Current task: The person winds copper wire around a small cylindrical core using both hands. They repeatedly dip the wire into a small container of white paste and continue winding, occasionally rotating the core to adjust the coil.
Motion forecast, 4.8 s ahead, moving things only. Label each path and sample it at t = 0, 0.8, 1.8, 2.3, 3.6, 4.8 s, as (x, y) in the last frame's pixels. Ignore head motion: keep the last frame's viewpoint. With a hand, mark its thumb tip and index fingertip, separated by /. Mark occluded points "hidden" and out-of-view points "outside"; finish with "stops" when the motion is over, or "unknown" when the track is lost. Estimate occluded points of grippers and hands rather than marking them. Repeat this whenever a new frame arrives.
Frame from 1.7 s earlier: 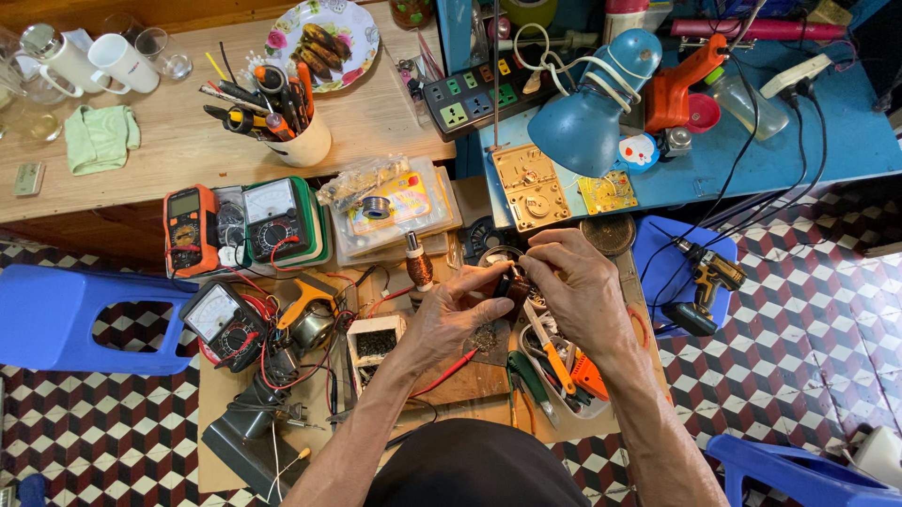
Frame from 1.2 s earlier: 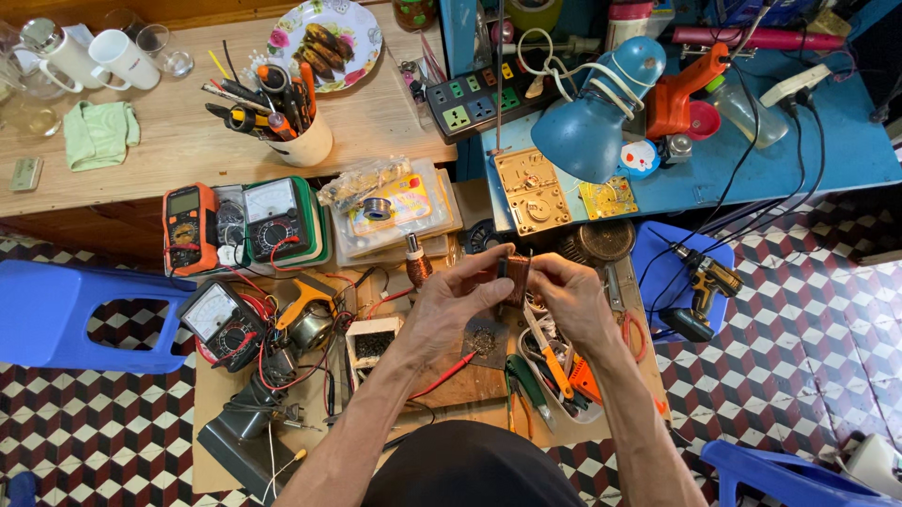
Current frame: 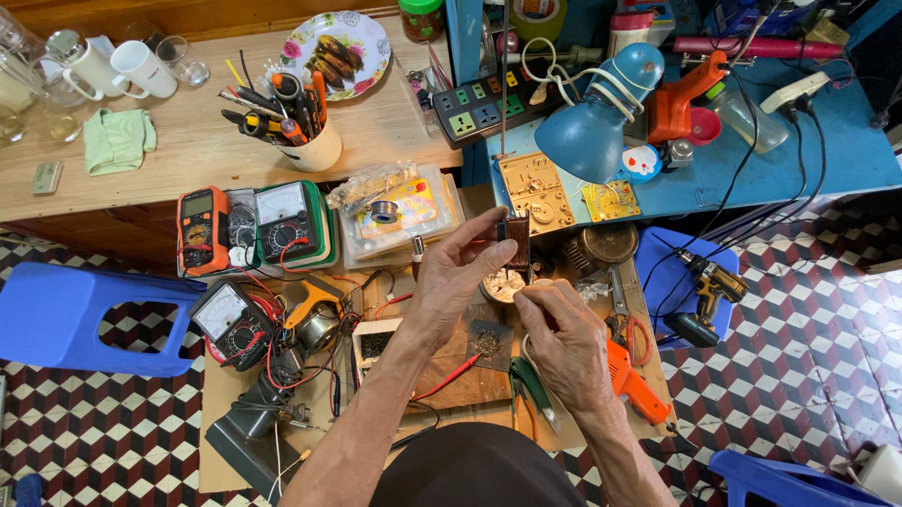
small dark core wound with copper wire: (516, 242) (514, 268) (515, 277) (506, 244) (513, 246) (516, 282)
left hand: (508, 253)/(502, 214) (506, 280)/(507, 241) (507, 293)/(513, 252) (498, 251)/(495, 217) (509, 261)/(498, 220) (508, 297)/(511, 260)
right hand: (520, 302)/(519, 297) (525, 253)/(528, 240) (533, 240)/(536, 231) (516, 286)/(513, 282) (520, 296)/(516, 294) (531, 244)/(530, 235)

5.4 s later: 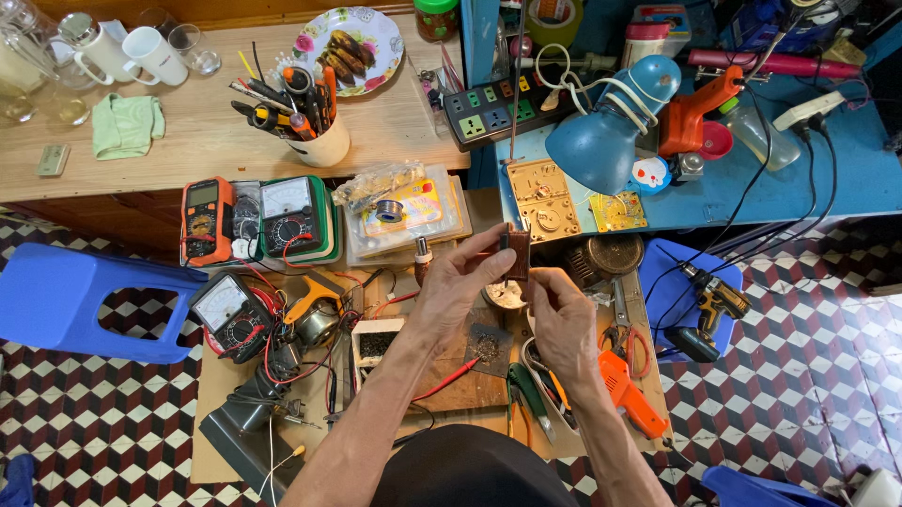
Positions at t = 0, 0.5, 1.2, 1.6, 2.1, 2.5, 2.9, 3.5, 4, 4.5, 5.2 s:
small dark core wound with copper wire: (517, 253) (518, 241) (517, 242) (517, 243) (517, 247) (519, 285) (519, 287) (521, 284) (515, 258) (508, 259) (500, 267)
left hand: (509, 259)/(508, 229) (511, 249)/(507, 215) (509, 252)/(508, 217) (507, 251)/(506, 217) (511, 258)/(506, 219) (512, 299)/(514, 258) (512, 302)/(515, 261) (508, 291)/(511, 256) (508, 266)/(504, 234) (501, 267)/(496, 235) (495, 279)/(489, 240)
right hand: (529, 280)/(521, 277) (517, 294)/(518, 289) (517, 298)/(516, 294) (517, 299)/(516, 295) (519, 299)/(515, 298) (534, 246)/(538, 241) (533, 249)/(537, 244) (523, 276)/(511, 278) (513, 310)/(512, 305) (504, 311)/(503, 305) (515, 299)/(509, 302)

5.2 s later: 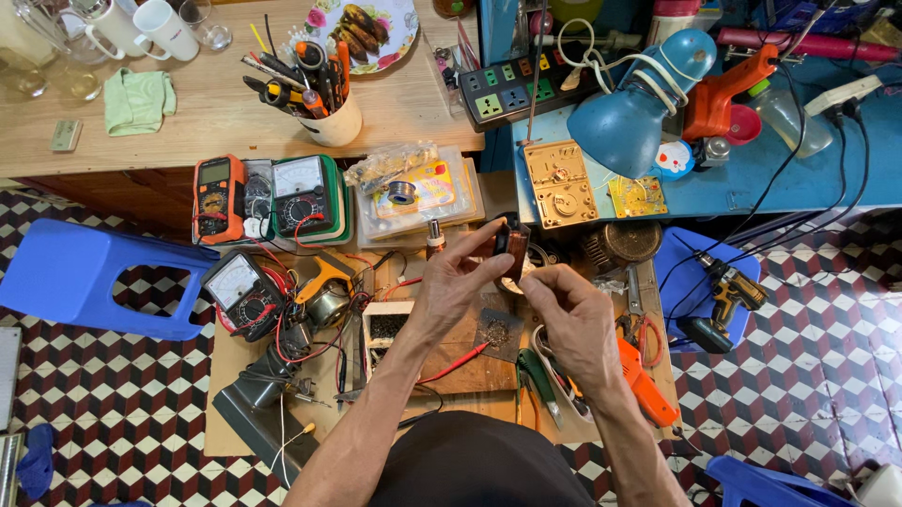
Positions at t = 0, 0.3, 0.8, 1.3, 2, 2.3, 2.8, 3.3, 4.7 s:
small dark core wound with copper wire: (513, 252) (496, 281) (498, 300) (501, 301) (495, 254) (494, 254) (488, 261) (472, 352) (453, 365)
left hand: (508, 264)/(503, 224) (490, 290)/(490, 257) (490, 305)/(492, 274) (495, 307)/(497, 276) (489, 260)/(485, 234) (489, 259)/(486, 232) (490, 271)/(479, 241) (475, 358)/(473, 327) (461, 353)/(462, 337)
right hand: (528, 284)/(521, 288) (504, 268)/(504, 258) (509, 259)/(511, 256) (510, 260)/(514, 256) (499, 298)/(498, 299) (497, 297)/(498, 301) (499, 304)/(496, 305) (479, 335)/(478, 327) (464, 342)/(465, 335)

